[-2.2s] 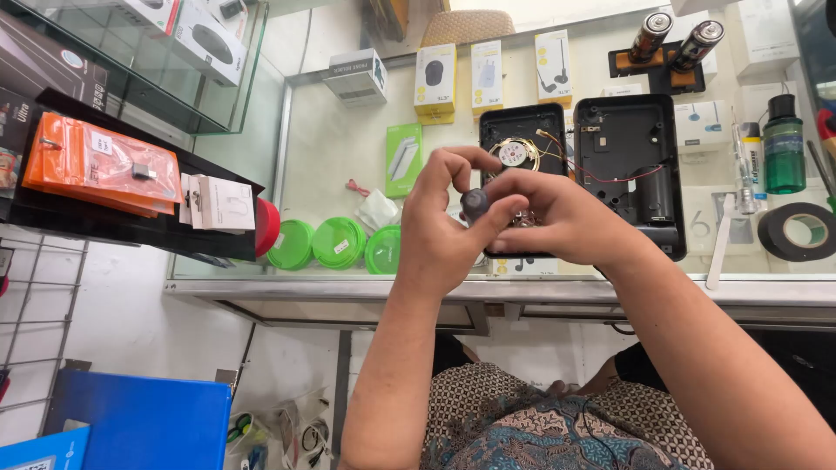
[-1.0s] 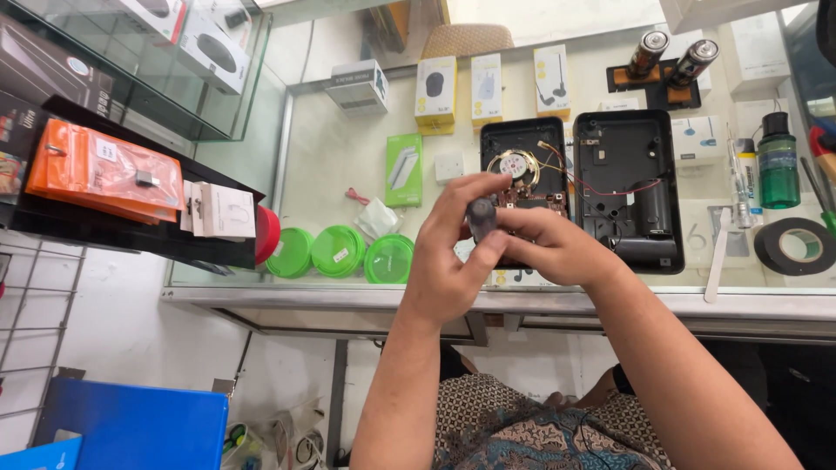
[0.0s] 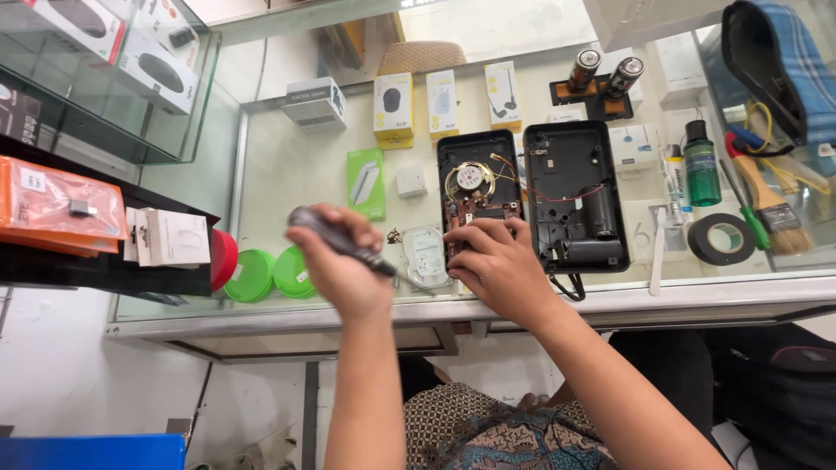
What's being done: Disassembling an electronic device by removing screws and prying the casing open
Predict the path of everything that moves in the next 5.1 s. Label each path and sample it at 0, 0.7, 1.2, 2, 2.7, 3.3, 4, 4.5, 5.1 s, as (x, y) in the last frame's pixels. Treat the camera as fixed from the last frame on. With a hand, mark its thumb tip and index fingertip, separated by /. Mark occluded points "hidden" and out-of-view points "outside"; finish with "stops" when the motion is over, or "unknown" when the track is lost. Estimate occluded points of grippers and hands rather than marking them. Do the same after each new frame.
dark-handled screwdriver: (359, 253) (329, 289) (330, 289) (341, 303) (343, 298) (345, 292) (401, 277) (362, 335) (420, 238)
radio half with circuit board and speaker: (482, 202) (485, 206) (485, 206) (485, 206) (485, 206) (485, 206) (485, 206) (482, 206) (496, 220)
left hand: (284, 233)/(331, 219) (287, 260)/(300, 244) (290, 259)/(303, 243) (314, 251)/(321, 237) (319, 244)/(327, 232) (322, 239)/(327, 233) (405, 208)/(414, 194) (330, 277)/(348, 272) (403, 198)/(430, 198)
right hand: (450, 268)/(457, 266) (426, 257)/(427, 257) (388, 237)/(389, 236) (651, 242)/(643, 230) (656, 241)/(643, 236) (656, 245)/(644, 238) (668, 244)/(659, 241) (425, 275)/(451, 206) (481, 280)/(463, 232)

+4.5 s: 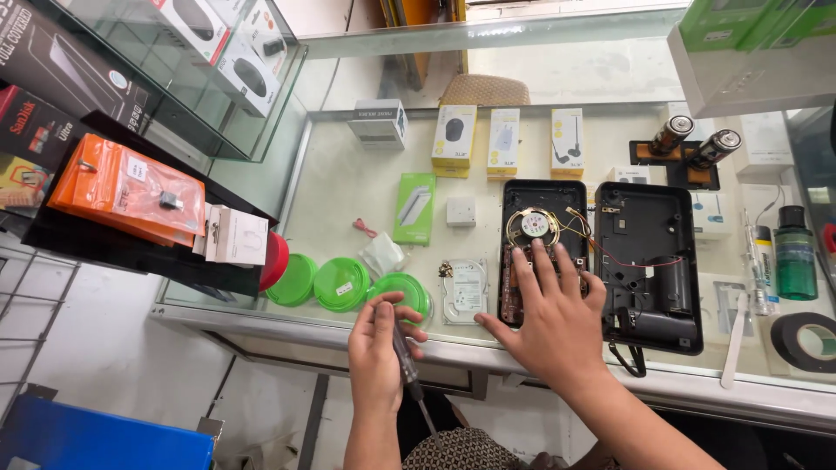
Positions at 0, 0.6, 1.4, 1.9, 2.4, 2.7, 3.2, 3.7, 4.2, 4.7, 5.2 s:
dark-handled screwdriver: (406, 368) (497, 286) (561, 216) (550, 242) (570, 263) (567, 262) (557, 260) (559, 254) (566, 252) (541, 250) (542, 257)
radio half with circuit board and speaker: (545, 255) (561, 273) (561, 292) (559, 293) (555, 281) (557, 278) (557, 279) (563, 279) stops
black radio back cover: (647, 266) (660, 253) stops
left hand: (385, 302)/(401, 300) (488, 244)/(512, 246) (571, 187)/(590, 182) (555, 215)/(603, 216) (608, 282)/(606, 253) (565, 289)/(603, 219) (605, 271)/(567, 243) (612, 266)/(568, 234) (609, 265)/(569, 239) (584, 250)/(540, 231) (591, 259)/(546, 230)
right hand: (479, 317)/(519, 252) (542, 336)/(533, 283) (540, 270)/(538, 270) (535, 281)/(542, 279) (550, 294)/(557, 293) (542, 298)/(551, 302) (534, 290)/(538, 292) (533, 292)/(554, 295) (535, 292)/(561, 297) (534, 295)/(546, 294) (533, 295)/(557, 298)

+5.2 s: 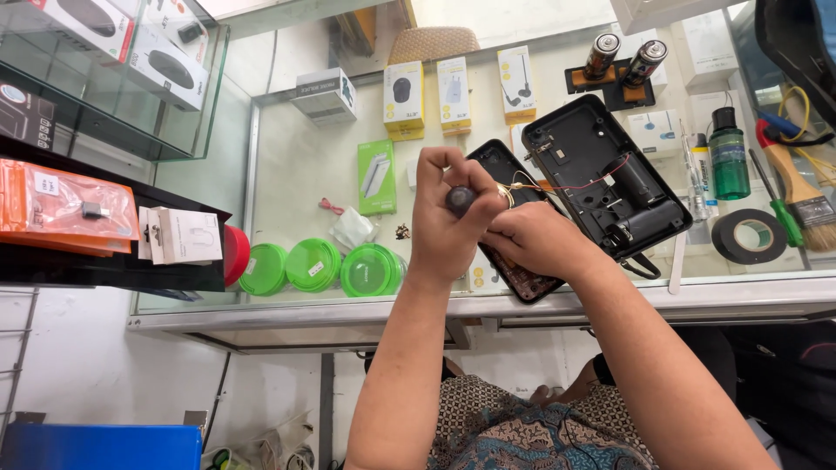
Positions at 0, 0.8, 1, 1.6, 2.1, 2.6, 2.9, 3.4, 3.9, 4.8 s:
dark-handled screwdriver: (461, 201) (455, 202) (458, 203) (383, 232) (343, 290) (343, 293) (344, 294) (348, 295) (352, 297) (350, 303)
left hand: (505, 194)/(463, 173) (501, 198)/(452, 161) (448, 191)/(475, 176) (299, 206)/(323, 191) (289, 256)/(295, 254) (293, 256)/(296, 252) (294, 256)/(298, 251) (297, 253)/(299, 249) (302, 255)/(304, 250) (305, 251)/(309, 244)
right hand: (482, 241)/(506, 240) (487, 243)/(504, 242) (496, 241)/(488, 231) (480, 246)/(486, 231) (479, 245)/(484, 232) (481, 244)/(478, 234) (479, 241)/(474, 235) (431, 234)/(423, 225) (402, 242)/(397, 237) (551, 270)/(545, 250)

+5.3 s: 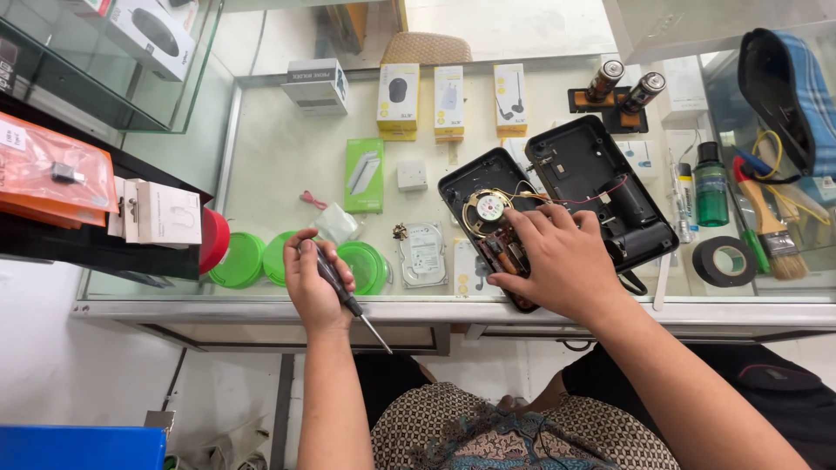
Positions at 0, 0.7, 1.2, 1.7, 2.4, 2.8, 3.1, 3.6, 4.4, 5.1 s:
dark-handled screwdriver: (346, 298) (349, 299) (363, 324) (493, 337) (459, 319) (473, 308) (475, 288) hidden hidden hidden
radio half with circuit board and speaker: (507, 227) (506, 233) (520, 234) (519, 236) (505, 244) stops
left hand: (307, 243)/(310, 235) (309, 242)/(313, 233) (353, 251)/(351, 247) (520, 317)/(500, 289) (477, 313)/(472, 282) (493, 299)/(495, 277) (513, 293)/(511, 270) (511, 292)/(508, 276) stops
right hand: (497, 279)/(508, 212) (507, 273)/(505, 233) (604, 260)/(592, 237) (615, 299)/(614, 278) (575, 322)/(572, 297) (569, 301)/(564, 287) (571, 298)/(564, 286) (572, 295)/(564, 288) (578, 293)/(566, 277) (574, 291)/(563, 275)

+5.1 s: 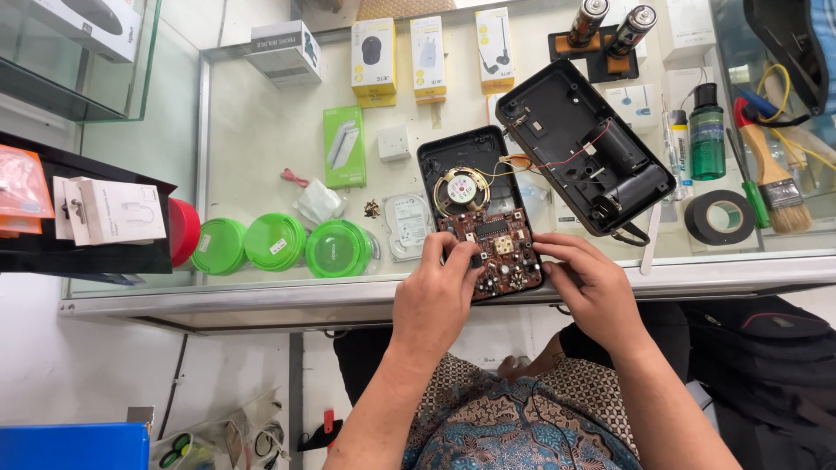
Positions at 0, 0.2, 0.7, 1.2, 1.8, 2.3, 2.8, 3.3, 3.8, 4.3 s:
dark-handled screwdriver: hidden hidden (437, 267) (442, 264) (388, 299) (447, 251) (338, 233) (440, 261) (439, 257) (432, 255)
small black switch cap: hidden hidden hidden hidden hidden (467, 236) (408, 227) (358, 220) stops
left hand: (480, 268)/(476, 252) (478, 271)/(479, 253) (462, 259)/(466, 242) (468, 260)/(470, 234) (467, 255)/(467, 236) (467, 252)/(461, 236) (347, 232)/(345, 218) (475, 268)/(452, 216) stops
right hand: (545, 261)/(533, 245) (544, 260)/(532, 248) (544, 262)/(531, 250) (545, 260)/(531, 250) (545, 263)/(530, 252) (543, 264)/(529, 254) (541, 264)/(527, 255) (537, 272)/(527, 254) (534, 282)/(530, 247) (531, 285)/(532, 240)

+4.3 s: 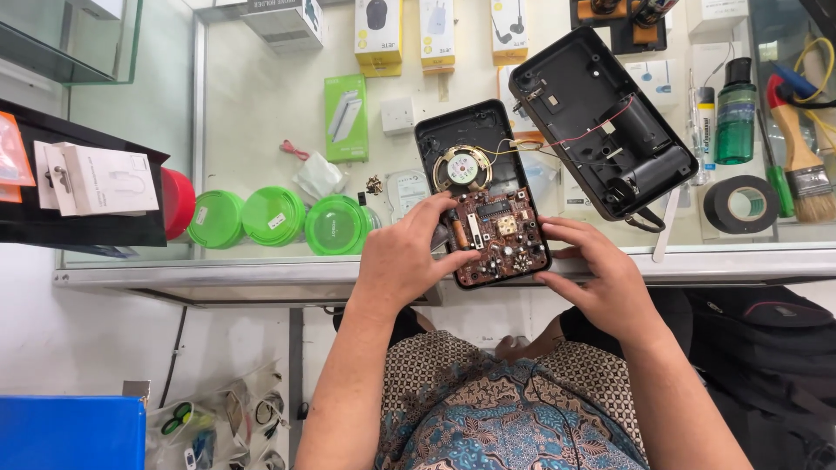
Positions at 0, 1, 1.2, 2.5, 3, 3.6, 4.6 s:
dark-handled screwdriver: (438, 239) (440, 241) (441, 242) (431, 252) (395, 276) (410, 367) (476, 379)
left hand: (477, 254)/(456, 201) (477, 252)/(457, 200) (477, 258)/(458, 201) (467, 255)/(451, 204) (424, 265)/(413, 235) (349, 311)/(389, 314) (475, 395)/(495, 366)
right hand: (540, 273)/(544, 226) (537, 275)/(546, 221) (537, 277)/(550, 218) (537, 276)/(549, 220) (539, 280)/(547, 226) (489, 398)/(479, 334) (498, 380)/(506, 373)

